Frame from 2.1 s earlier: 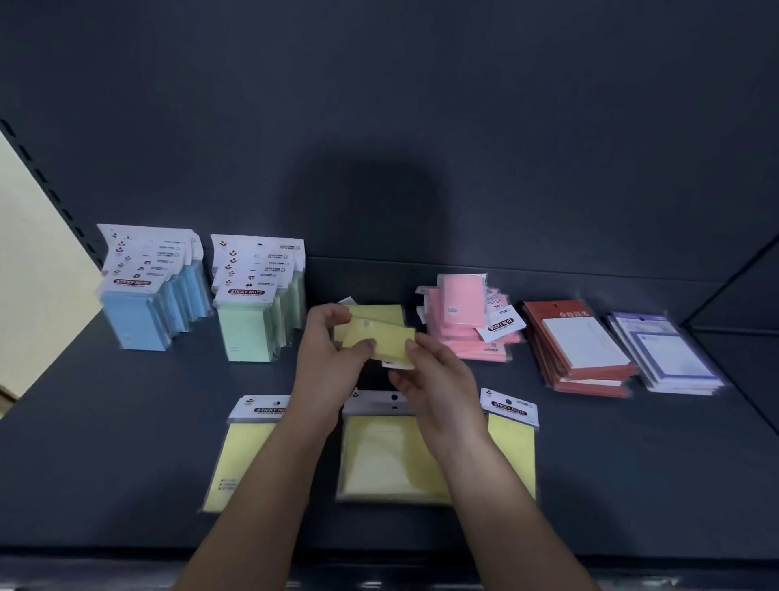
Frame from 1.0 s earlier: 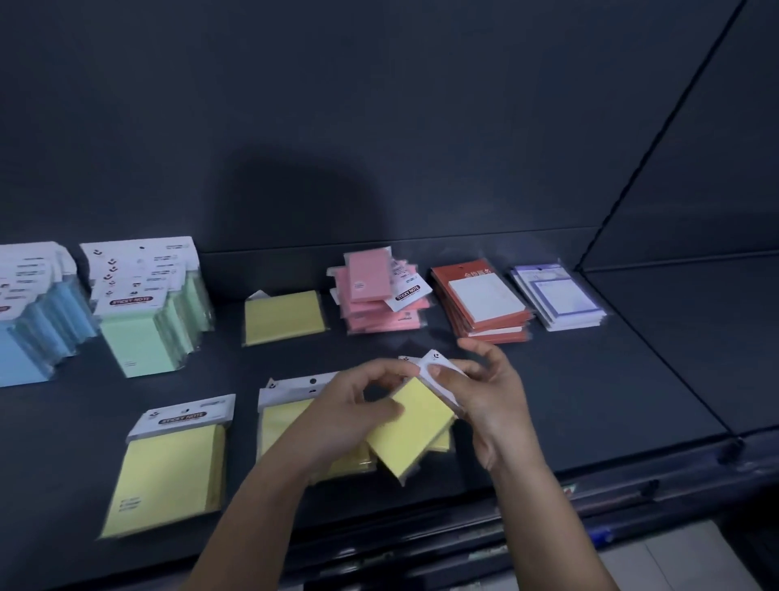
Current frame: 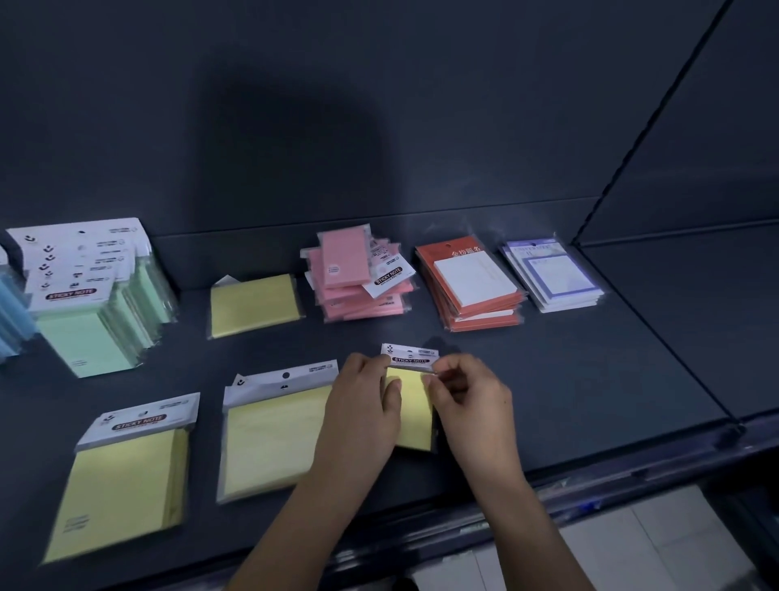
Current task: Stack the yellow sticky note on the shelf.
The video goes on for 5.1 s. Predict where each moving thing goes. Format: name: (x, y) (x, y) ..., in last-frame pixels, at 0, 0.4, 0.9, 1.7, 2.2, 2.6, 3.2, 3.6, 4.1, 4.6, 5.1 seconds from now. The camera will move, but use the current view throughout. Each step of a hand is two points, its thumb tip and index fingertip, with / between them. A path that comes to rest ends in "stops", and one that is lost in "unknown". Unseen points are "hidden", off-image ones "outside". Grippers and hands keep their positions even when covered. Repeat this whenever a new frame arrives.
large yellow sticky note pack: (253, 305) (253, 305) (247, 303) (269, 351) (282, 434) (285, 435) hidden hidden hidden hidden hidden
stack of large yellow sticky notes: (278, 435) (278, 435) (278, 435) (278, 435) (278, 435) (280, 452) (268, 418) (243, 358) (230, 281) (238, 272) (235, 267)
left hand: (395, 369)/(391, 344) (384, 357)/(385, 337) (251, 331)/(220, 308) (216, 359)/(217, 306) (237, 402)/(240, 371) (251, 424)/(231, 382) (230, 437)/(221, 374) (208, 374)/(188, 311) (207, 304)/(161, 250) (212, 309)/(186, 268) (207, 303)/(176, 254)
right hand: (429, 378)/(430, 370) (435, 367)/(426, 362) (265, 344)/(283, 304) (290, 319)/(286, 310) (298, 401)/(310, 362) (306, 410)/(329, 353) (314, 422)/(302, 364) (265, 359)/(283, 320) (248, 291)/(275, 255) (268, 287)/(283, 250) (261, 300)/(294, 257)

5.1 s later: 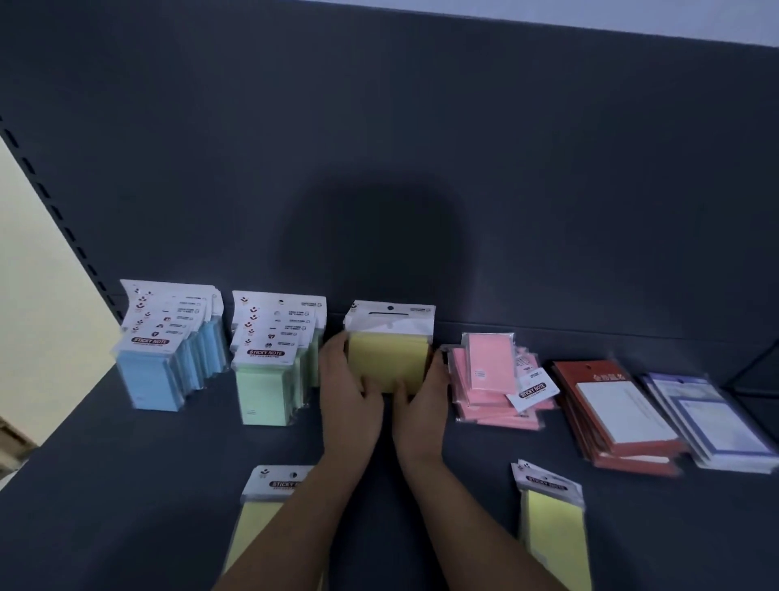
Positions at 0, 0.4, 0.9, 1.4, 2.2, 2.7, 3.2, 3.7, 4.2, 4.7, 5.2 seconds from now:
stack of large yellow sticky notes: (388, 351) (392, 310) stops
stack of medium yellow sticky notes: (259, 517) (259, 517) (289, 531) (317, 510) (391, 374) (390, 368) (390, 327) stops
stack of small yellow sticky notes: (553, 532) (553, 532) (553, 532) (553, 532) (553, 532) (553, 532) (553, 532) (551, 535) (484, 493) (381, 404) (385, 388)
left hand: (361, 380)/(348, 332) (262, 441)/(261, 412) (263, 517)/(248, 515) (292, 519)/(286, 478) (374, 396)/(365, 340) (367, 394)/(356, 332) (370, 403)/(362, 368) (544, 520)/(513, 517) (457, 491)/(474, 459) (359, 420)/(358, 378) (367, 401)/(347, 369)
right hand: (400, 384)/(436, 349) (369, 451)/(378, 414) (311, 526)/(317, 510) (345, 509)/(342, 456) (409, 383)/(421, 354) (408, 382)/(419, 360) (413, 431)/(444, 382) (577, 536)/(587, 582) (501, 501)/(506, 472) (397, 422)/(407, 368) (401, 407)/(405, 376)

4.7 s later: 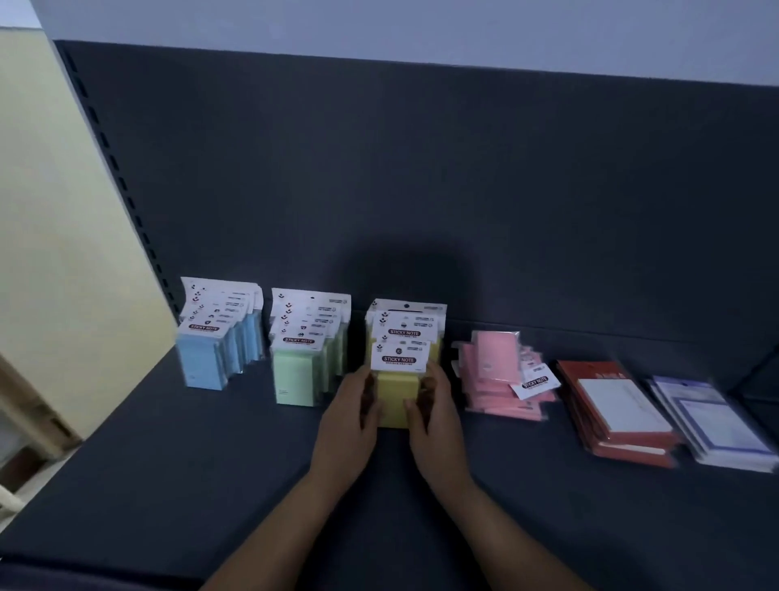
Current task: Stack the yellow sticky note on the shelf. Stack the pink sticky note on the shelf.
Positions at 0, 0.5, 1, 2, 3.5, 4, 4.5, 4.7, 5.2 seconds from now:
small pink sticky note pack: (497, 356) (497, 356) (497, 356) (496, 356) (398, 485) stops
small pink sticky note pack: (531, 374) (531, 374) (531, 374) (531, 374) (531, 374) (531, 371) (545, 399) (516, 403) (394, 480)
left hand: (378, 401)/(378, 364) (385, 386)/(368, 358) (386, 386)/(373, 374) (486, 386)/(487, 358) (393, 470)/(373, 438) (533, 405)/(499, 379) (513, 404)/(538, 398) (512, 374)/(520, 367) (377, 449)/(375, 413)
right hand: (410, 402)/(421, 354) (415, 393)/(419, 366) (415, 392)/(416, 377) (500, 399)/(514, 363) (401, 485)/(397, 451) (547, 410)/(558, 377) (551, 415)/(560, 384) (535, 394)/(544, 383) (406, 466)/(401, 442)

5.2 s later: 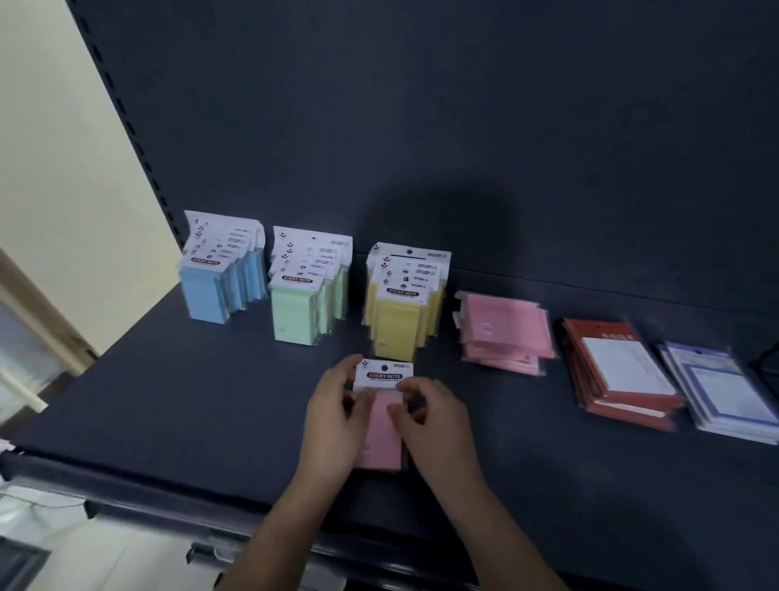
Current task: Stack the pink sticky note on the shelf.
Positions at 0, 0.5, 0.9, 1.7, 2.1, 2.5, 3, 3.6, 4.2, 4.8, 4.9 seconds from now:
small pink sticky note pack: (381, 417) (379, 421) (398, 406) (371, 417) stops
large pink sticky note pack: (505, 323) (505, 323) (505, 323) (523, 318) (519, 324) (520, 343) (488, 451) (480, 437) (493, 433) stops
large pink sticky note pack: hidden hidden hidden hidden (551, 330) (551, 330) (551, 330) (551, 330) (551, 325) (544, 337) (539, 363)
left hand: (366, 386)/(366, 352) (359, 392)/(364, 366) (401, 372)/(394, 343) (507, 344)/(482, 311) (494, 350)/(473, 320) (476, 347)/(472, 344) (445, 422)/(451, 423) (451, 452)/(429, 431) (495, 351)/(488, 326) (469, 340)/(465, 336) (469, 366)/(472, 345)
right hand: (393, 404)/(391, 382) (391, 395)/(394, 385) (443, 369)/(440, 355) (540, 355)/(549, 331) (542, 360)/(552, 345) (550, 368)/(563, 360) (515, 418)/(515, 403) (521, 421)/(504, 406) (544, 360)/(539, 348) (537, 378)/(549, 355) (537, 393)/(554, 364)

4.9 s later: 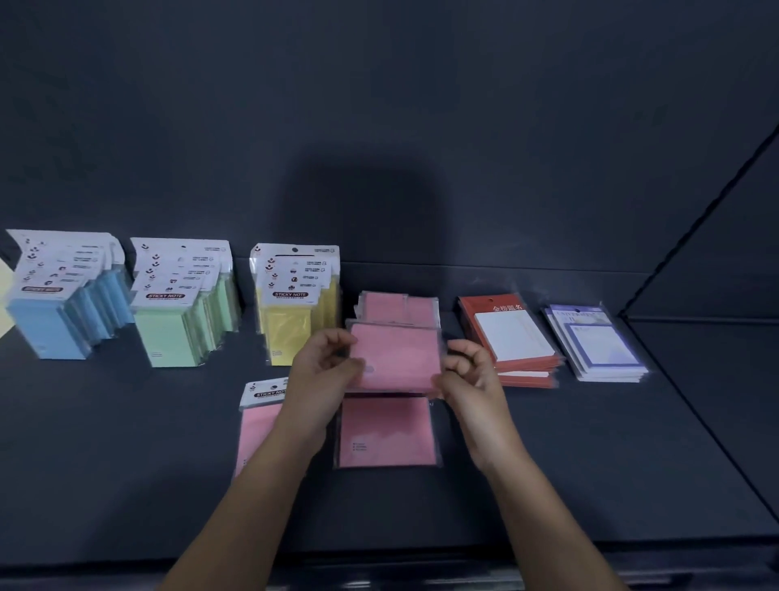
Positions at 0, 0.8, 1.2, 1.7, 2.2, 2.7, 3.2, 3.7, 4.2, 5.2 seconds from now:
large pink sticky note pack: (394, 357) (386, 423) (395, 425) (393, 427) (393, 427) (393, 427) (393, 427) (393, 427) (393, 427) hidden
small pink sticky note pack: (385, 307) (385, 307) (385, 307) (385, 319) (410, 374) (294, 410) (268, 432) (255, 434) stops
large pink sticky note pack: (421, 312) (421, 312) (421, 312) (421, 312) (421, 312) (421, 312) (421, 312) (394, 320) (402, 348) (388, 426)
left hand: (362, 362)/(359, 341) (369, 422)/(361, 378) (381, 408)/(361, 355) (395, 344)/(379, 320) (400, 378)/(396, 352) (281, 407)/(280, 358) (269, 423)/(255, 387) (381, 347)/(374, 314) (377, 346)/(368, 330) (353, 414)/(353, 375)
right hand: (431, 377)/(443, 345) (416, 407)/(418, 378) (421, 392)/(420, 370) (408, 336)/(408, 322) (409, 381)/(420, 341) (311, 406)/(305, 372) (285, 417)/(282, 388) (419, 351)/(427, 319) (440, 356)/(455, 360) (418, 414)/(422, 381)

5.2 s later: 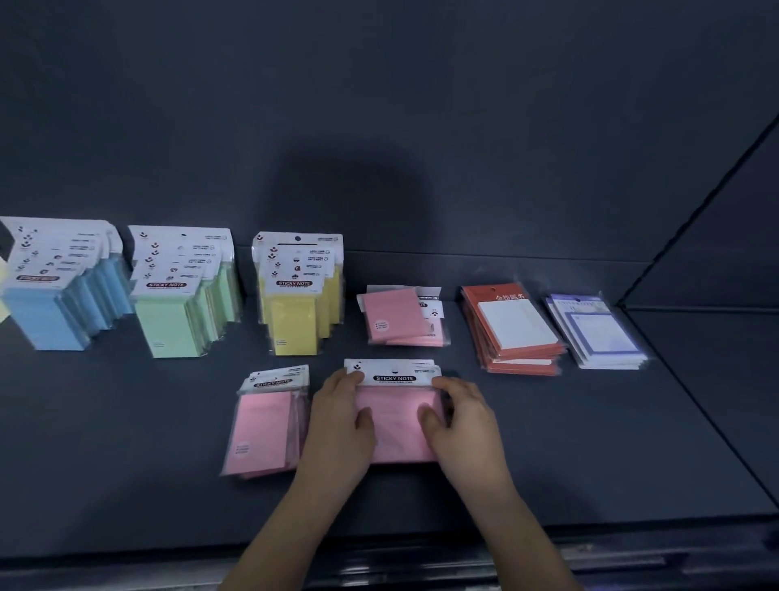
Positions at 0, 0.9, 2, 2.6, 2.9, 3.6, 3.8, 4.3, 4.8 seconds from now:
medium pink sticky note pack: (396, 313) (397, 317) (510, 438) (534, 438) (534, 438) (534, 438) (534, 438) hidden hidden
medium pink sticky note pack: (430, 316) (430, 316) (430, 316) (430, 316) (429, 316) (463, 336) (487, 370) (544, 452) (522, 440)
left hand: (360, 404)/(359, 365) (371, 310)/(373, 310) (525, 465)/(493, 438) (421, 346)/(402, 318) (416, 341)/(418, 334) (461, 355)/(461, 319) (469, 379)/(477, 332) (511, 422)/(507, 379) (493, 410)/(476, 364)
right hand: (425, 402)/(428, 370) (423, 342)/(421, 320) (528, 423)/(519, 395) (430, 356)/(432, 317) (423, 344)/(428, 316) (447, 333)/(442, 309) (477, 356)/(473, 330) (550, 415)/(542, 392) (540, 414)/(537, 395)

